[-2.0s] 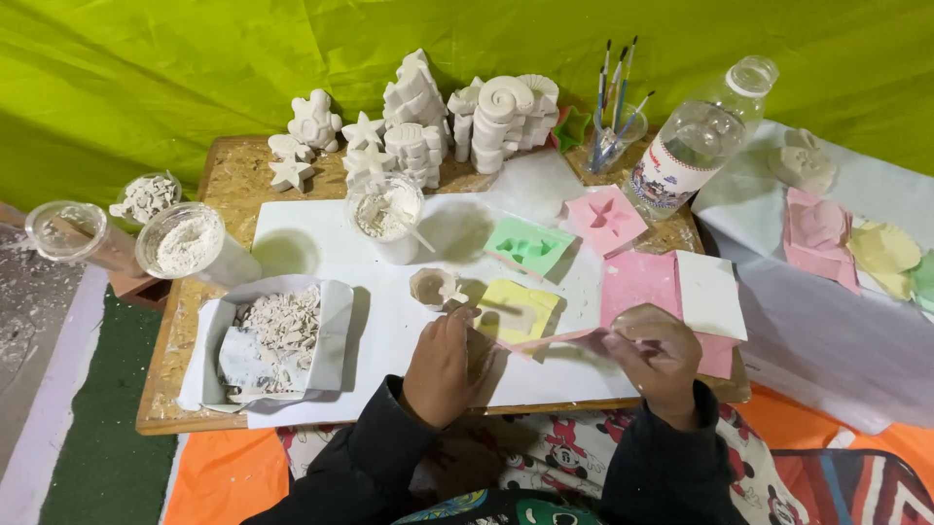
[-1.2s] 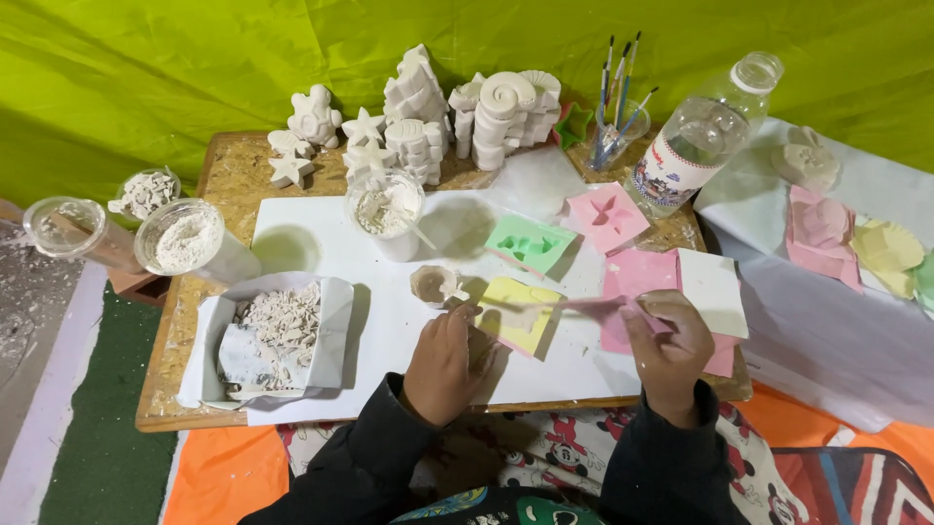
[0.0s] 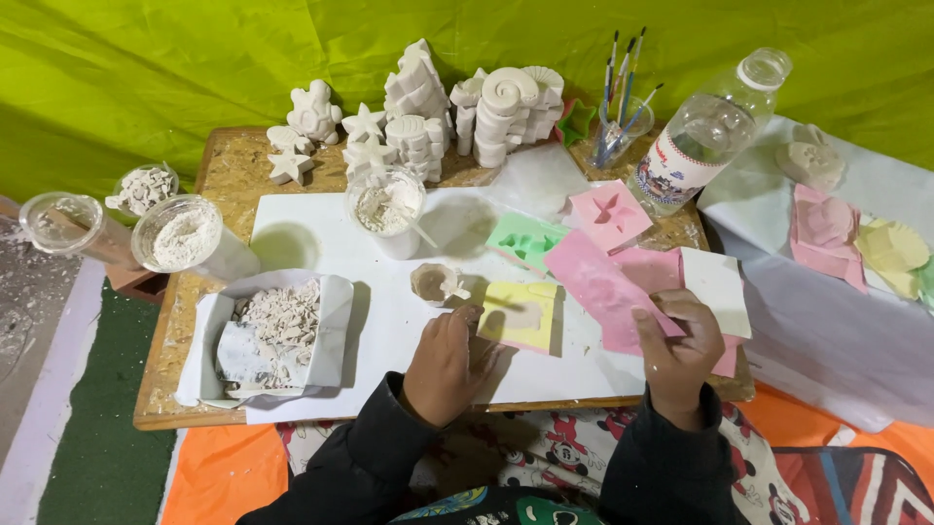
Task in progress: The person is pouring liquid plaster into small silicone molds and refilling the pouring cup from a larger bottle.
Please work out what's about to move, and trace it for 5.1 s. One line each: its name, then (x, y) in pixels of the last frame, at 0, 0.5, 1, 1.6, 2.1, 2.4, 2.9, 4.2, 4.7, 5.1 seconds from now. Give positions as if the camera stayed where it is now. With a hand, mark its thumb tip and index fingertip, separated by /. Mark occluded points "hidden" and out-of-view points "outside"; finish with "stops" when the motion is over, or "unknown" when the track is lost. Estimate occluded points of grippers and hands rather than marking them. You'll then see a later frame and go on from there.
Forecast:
pink paper sheet: (606, 289) (583, 318) (564, 333) (582, 323) (598, 318) (587, 341) (603, 293) (585, 339) (606, 292) (607, 296)
left hand: (499, 347)/(479, 314) (499, 347)/(478, 313) (501, 350)/(483, 313) (503, 359)/(489, 322) (511, 373)/(505, 340) (509, 373)/(507, 352) (508, 369)/(500, 365) stops
right hand: (640, 305)/(661, 313) (607, 332)/(633, 334) (610, 325)/(625, 332) (608, 335)/(635, 333) (628, 313)/(649, 321) (611, 337)/(637, 336) (638, 309)/(659, 316) (613, 335)/(635, 331) (639, 313)/(662, 321) (634, 311)/(658, 318)

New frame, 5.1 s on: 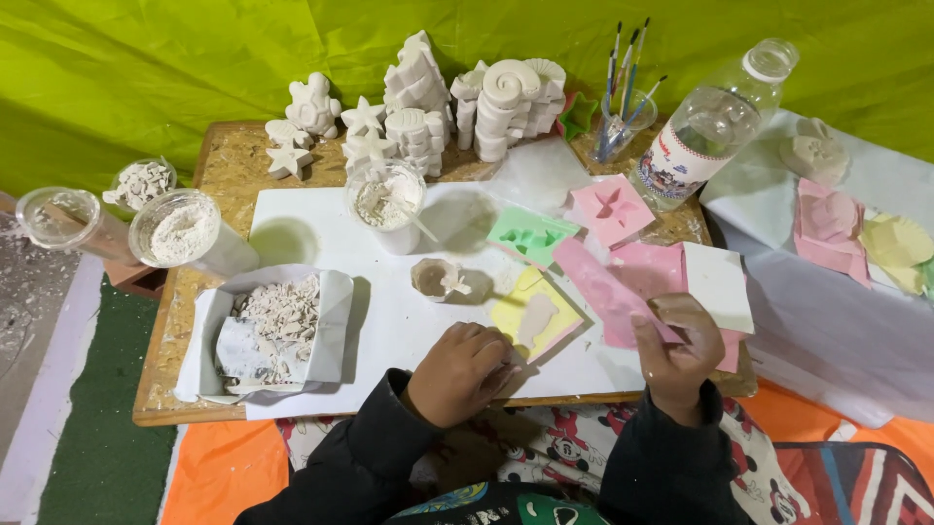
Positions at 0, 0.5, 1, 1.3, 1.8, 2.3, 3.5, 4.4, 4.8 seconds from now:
pink paper sheet: (610, 292) (581, 346) (606, 305) (613, 322) (596, 301) (580, 350) (602, 321) (597, 290) (602, 301)
left hand: (507, 364)/(504, 360) (507, 366)/(505, 361) (507, 365)/(505, 361) (499, 361)/(499, 355) (495, 351)/(492, 332) (501, 353)/(498, 321) stops
right hand: (638, 306)/(661, 314) (607, 343)/(630, 343) (642, 312)/(661, 317) (652, 314)/(672, 318) (637, 326)/(653, 320) (638, 324)/(653, 331) (641, 312)/(662, 318) (638, 298)/(657, 293) (632, 308)/(651, 312)

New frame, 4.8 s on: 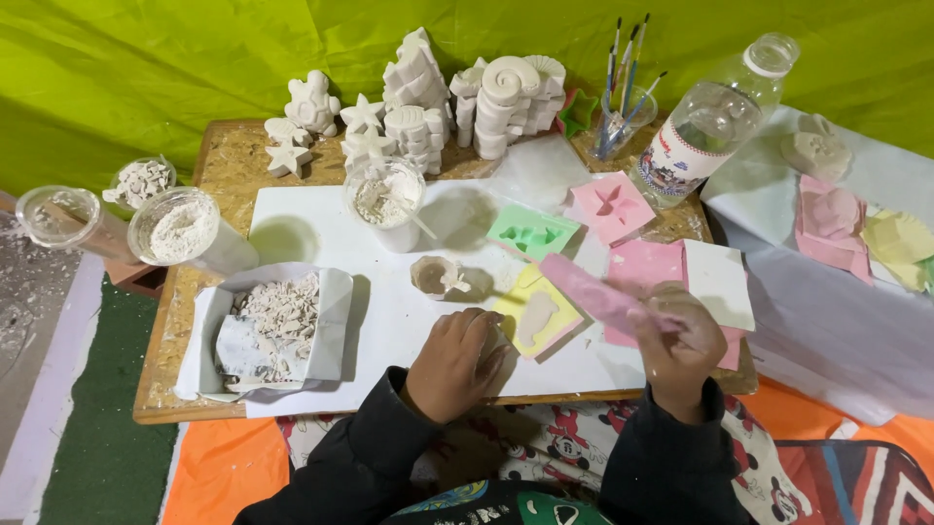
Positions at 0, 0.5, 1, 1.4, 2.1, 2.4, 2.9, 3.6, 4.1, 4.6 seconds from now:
pink paper sheet: (601, 299) (579, 355) (605, 301) (609, 288) (600, 324) (588, 329) (613, 286) (620, 285) (616, 337) (604, 292)
right hand: (632, 306)/(651, 310) (625, 325)/(641, 329) (643, 303)/(656, 308) (651, 301)/(668, 308) (635, 316)/(654, 321) (636, 322)/(650, 326) (658, 312)/(674, 316) (661, 297)/(683, 310) (657, 308)/(676, 316) (649, 299)/(667, 309)

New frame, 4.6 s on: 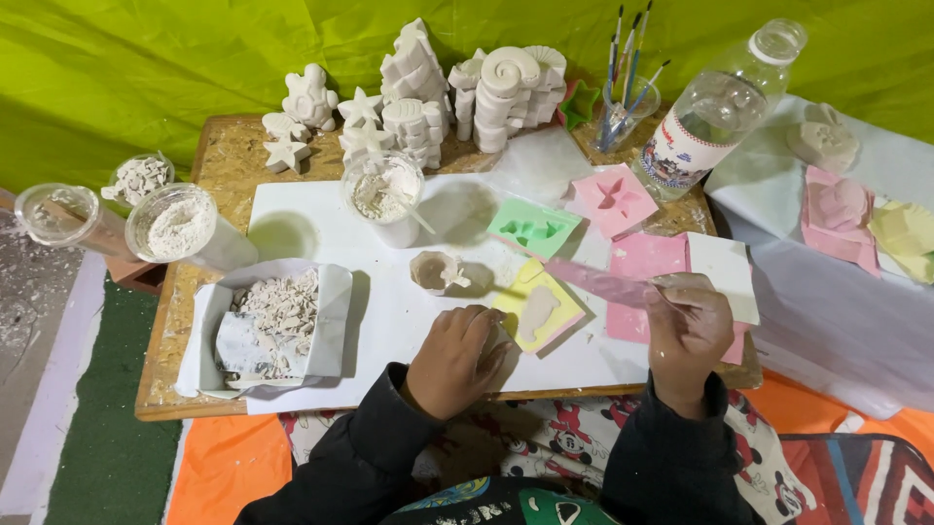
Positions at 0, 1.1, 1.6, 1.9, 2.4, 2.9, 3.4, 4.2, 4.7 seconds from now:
pink paper sheet: (606, 286) (595, 289) (591, 364) (595, 338) (602, 341) (612, 291) (610, 338) (609, 287) (604, 369)
right hand: (651, 293)/(669, 303) (638, 307)/(657, 313) (645, 336)/(669, 340) (642, 319)/(666, 326) (658, 316)/(683, 324) (664, 300)/(689, 313) (657, 303)/(675, 323) (657, 295)/(686, 316) (633, 323)/(637, 310)

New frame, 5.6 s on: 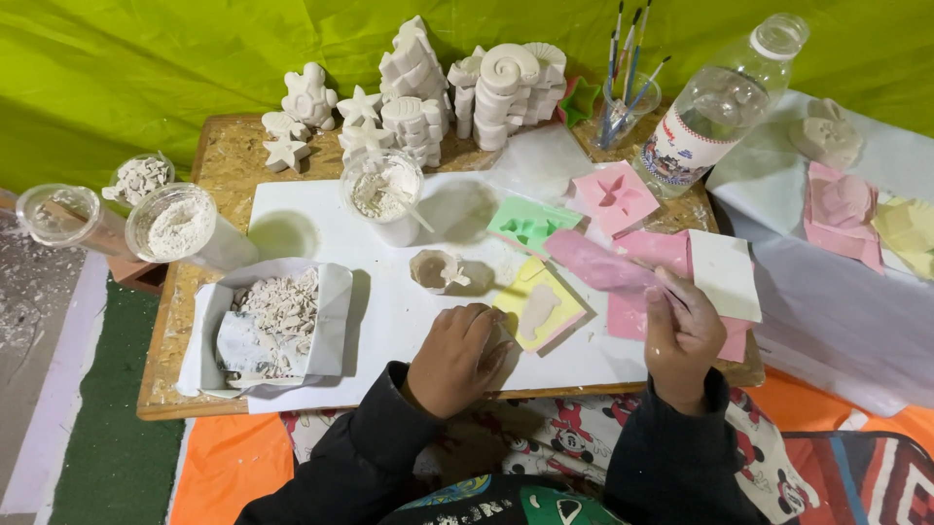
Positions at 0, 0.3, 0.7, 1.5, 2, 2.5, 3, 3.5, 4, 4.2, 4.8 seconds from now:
pink paper sheet: (606, 267) (604, 274) (610, 267) (593, 310) (645, 256) (633, 253) (593, 327) (611, 305) (615, 333) (598, 343) (592, 351)
right hand: (658, 294)/(662, 275) (650, 296)/(651, 277) (660, 299)/(664, 281) (647, 299)/(668, 307) (691, 279)/(712, 284) (656, 284)/(679, 284) (637, 345)/(666, 343) (650, 341)/(678, 350) (636, 373)/(664, 395) (653, 347)/(670, 349) (631, 388)/(642, 380)

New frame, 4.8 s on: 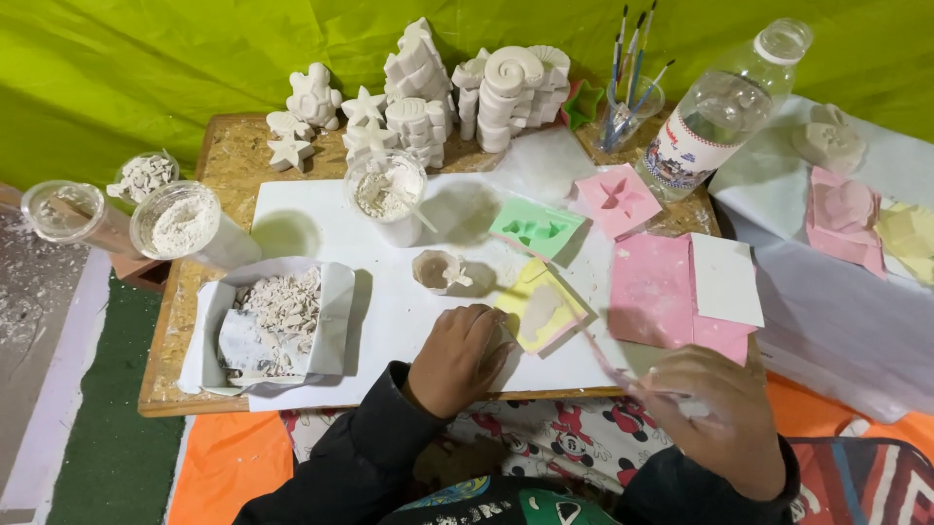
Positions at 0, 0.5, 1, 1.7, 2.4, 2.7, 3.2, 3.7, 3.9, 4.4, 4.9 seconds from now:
pink paper sheet: (595, 353) (566, 410) (607, 339) (557, 371) (588, 332) (613, 299) (576, 344) (562, 383) (605, 316) (567, 361) (568, 368)
right hand: (634, 390)/(645, 382) (626, 399)/(639, 411) (642, 341)/(660, 347) (609, 379)/(625, 381) (617, 366)/(631, 365) (641, 330)/(665, 341) (612, 373)/(627, 375) (618, 382)/(641, 391) (638, 350)/(655, 355) (603, 392)/(624, 400) (619, 374)/(627, 378)

